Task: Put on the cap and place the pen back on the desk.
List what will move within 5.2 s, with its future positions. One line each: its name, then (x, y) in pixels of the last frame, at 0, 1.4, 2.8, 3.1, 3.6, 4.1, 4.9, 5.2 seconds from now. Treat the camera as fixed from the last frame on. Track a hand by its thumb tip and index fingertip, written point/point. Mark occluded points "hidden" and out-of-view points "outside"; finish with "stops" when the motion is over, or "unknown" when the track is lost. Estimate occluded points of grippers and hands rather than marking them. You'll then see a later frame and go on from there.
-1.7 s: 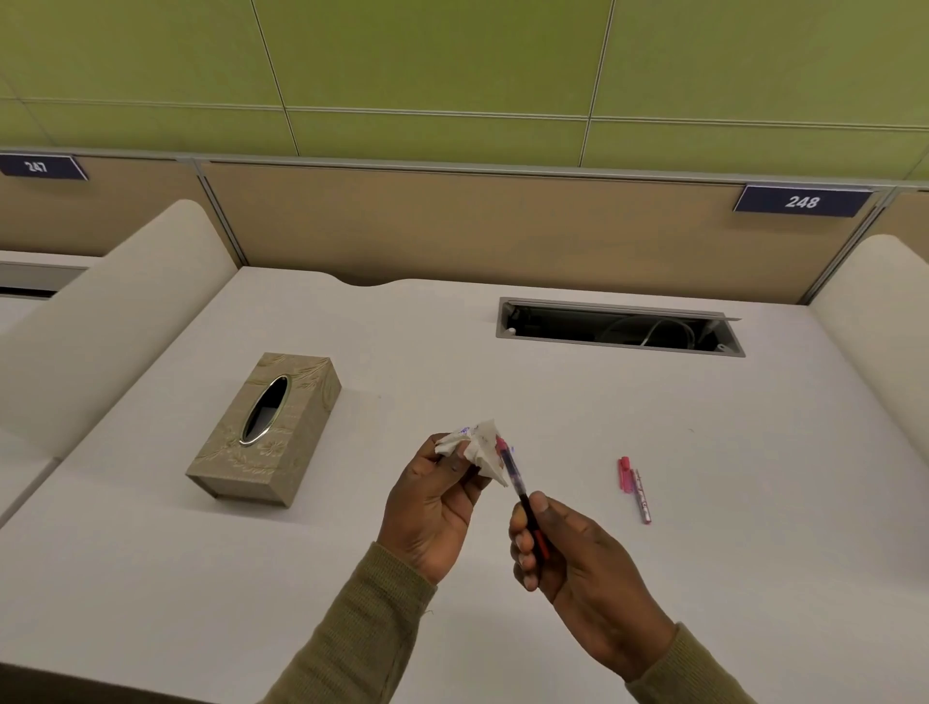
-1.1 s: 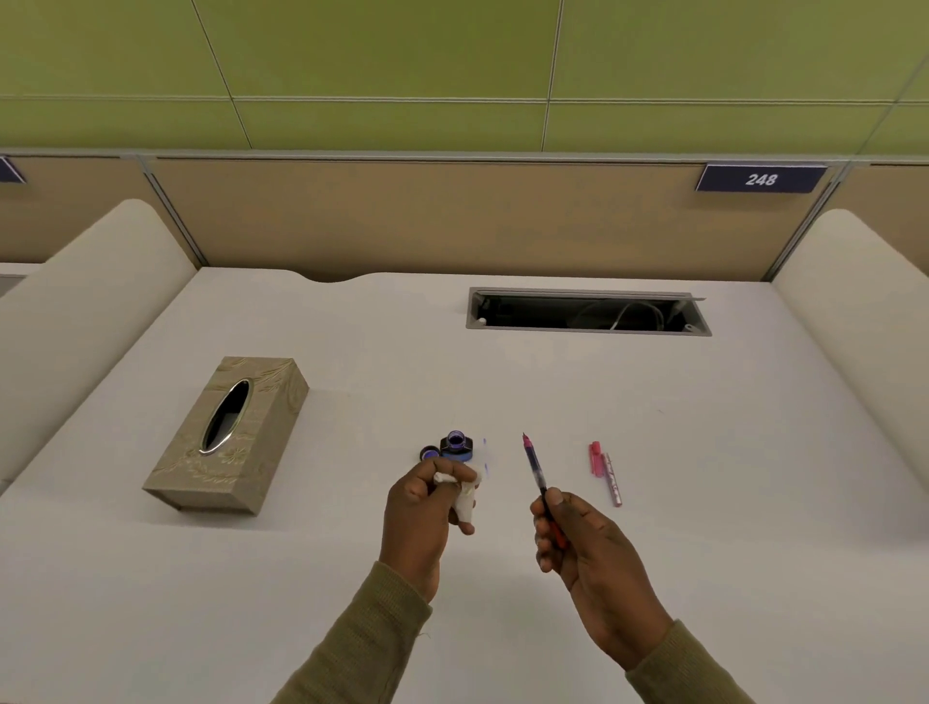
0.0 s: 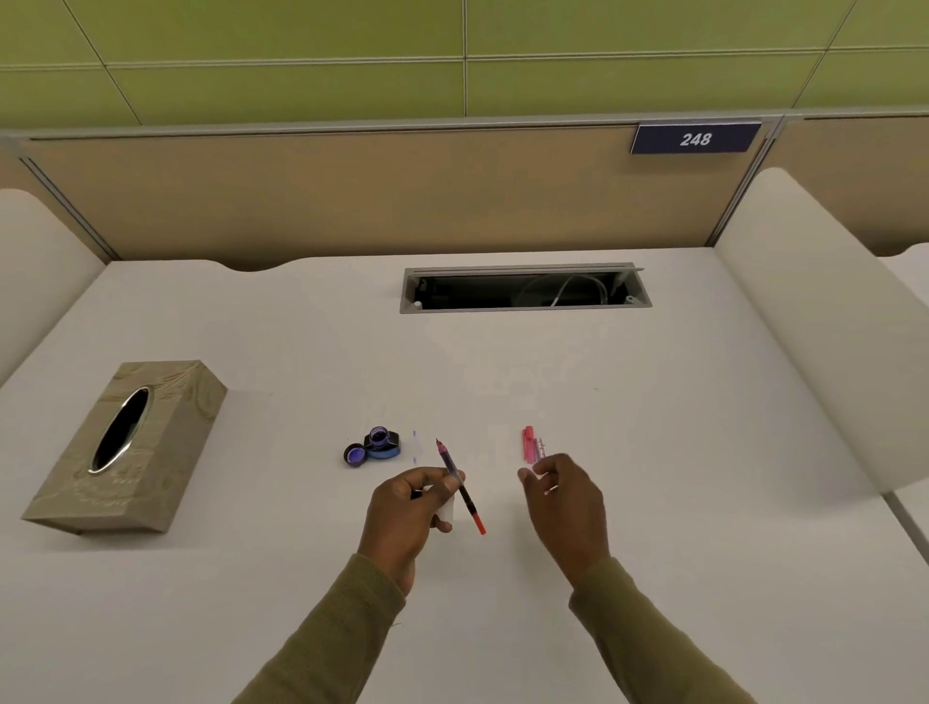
crumpled white tissue: (443, 507) (448, 473) (449, 513) (448, 511) (444, 518) (445, 519) (447, 507) (449, 506)
pink-tipped pen with ink converter: (457, 478) (454, 438) (465, 476) (460, 477) (455, 481) (452, 477) (456, 467) (457, 467)
silver-pink pen barrel: (544, 457) (504, 505) (493, 499) (490, 499) (489, 504) (497, 504) (493, 490) (493, 489)
left hand: (456, 478)/(461, 476) (454, 438)/(455, 435) (459, 470)/(458, 472) (454, 471)/(459, 470) (446, 479)/(457, 477) (444, 475)/(454, 474) (451, 466)/(459, 465) (452, 464)/(461, 464)
right hand: (524, 470)/(535, 476) (519, 525)/(521, 525) (515, 524)/(517, 523) (528, 511)/(501, 526) (525, 505)/(499, 532) (500, 524)/(488, 531) (519, 488)/(492, 519) (519, 484)/(491, 521)

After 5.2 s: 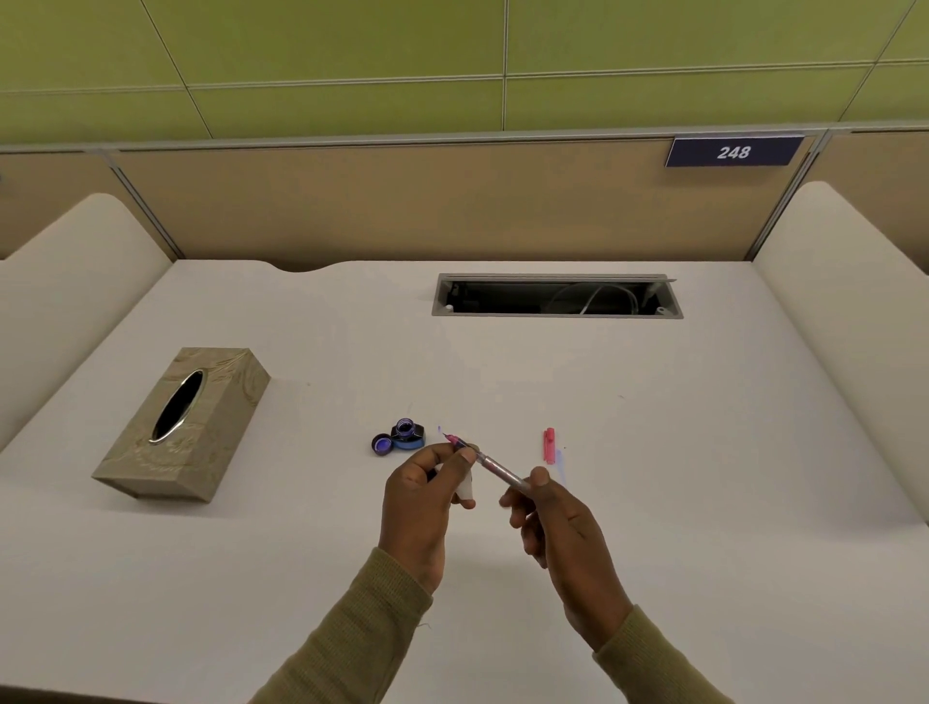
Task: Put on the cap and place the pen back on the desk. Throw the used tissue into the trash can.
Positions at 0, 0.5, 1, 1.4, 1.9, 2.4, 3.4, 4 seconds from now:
crumpled white tissue: (464, 488) (469, 491) (476, 492) (479, 489) (490, 493) (493, 497) (486, 529) (499, 539)
pink-tipped pen with ink converter: (473, 451) (478, 457) (483, 461) (488, 462) (502, 467) (557, 450) (563, 447) (564, 455)
silver-pink pen barrel: (507, 475) (515, 485) (512, 484) (510, 483) (518, 493) (559, 478) (565, 464) (567, 480)
left hand: (469, 449)/(478, 449) (474, 452)/(485, 451) (481, 452)/(490, 453) (488, 455)/(494, 453) (500, 457)/(505, 457) (492, 472)/(507, 464) (478, 515)/(508, 506) (491, 533)/(496, 499)
right hand: (532, 471)/(503, 505) (515, 488)/(513, 497) (534, 478)/(513, 500) (528, 481)/(513, 509) (530, 497)/(517, 511) (559, 476)/(556, 481) (561, 475)/(580, 472) (565, 516)/(574, 510)

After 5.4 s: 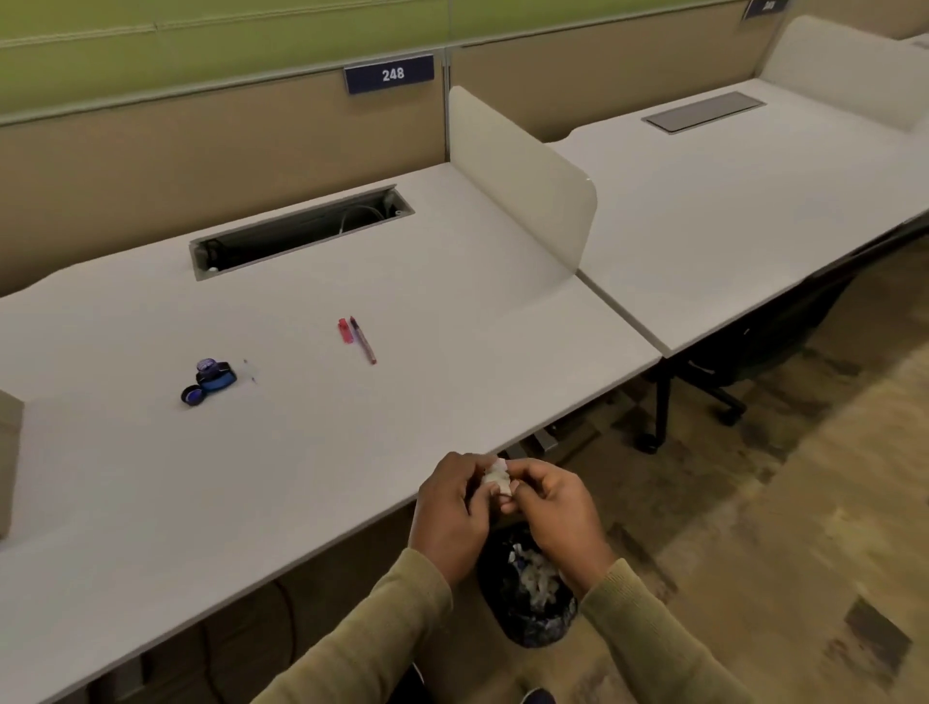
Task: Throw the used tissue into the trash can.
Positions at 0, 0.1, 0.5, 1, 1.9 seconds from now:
crumpled white tissue: (498, 476) (527, 487) (612, 525) (611, 527) (580, 565)
left hand: (490, 483)/(499, 464) (520, 488)/(526, 479) (602, 525)/(605, 522) (585, 523)/(596, 516) (528, 560)/(524, 563)
right hand: (511, 483)/(492, 469) (533, 495)/(519, 478) (616, 525)/(603, 511) (618, 520)/(615, 524) (581, 566)/(585, 571)

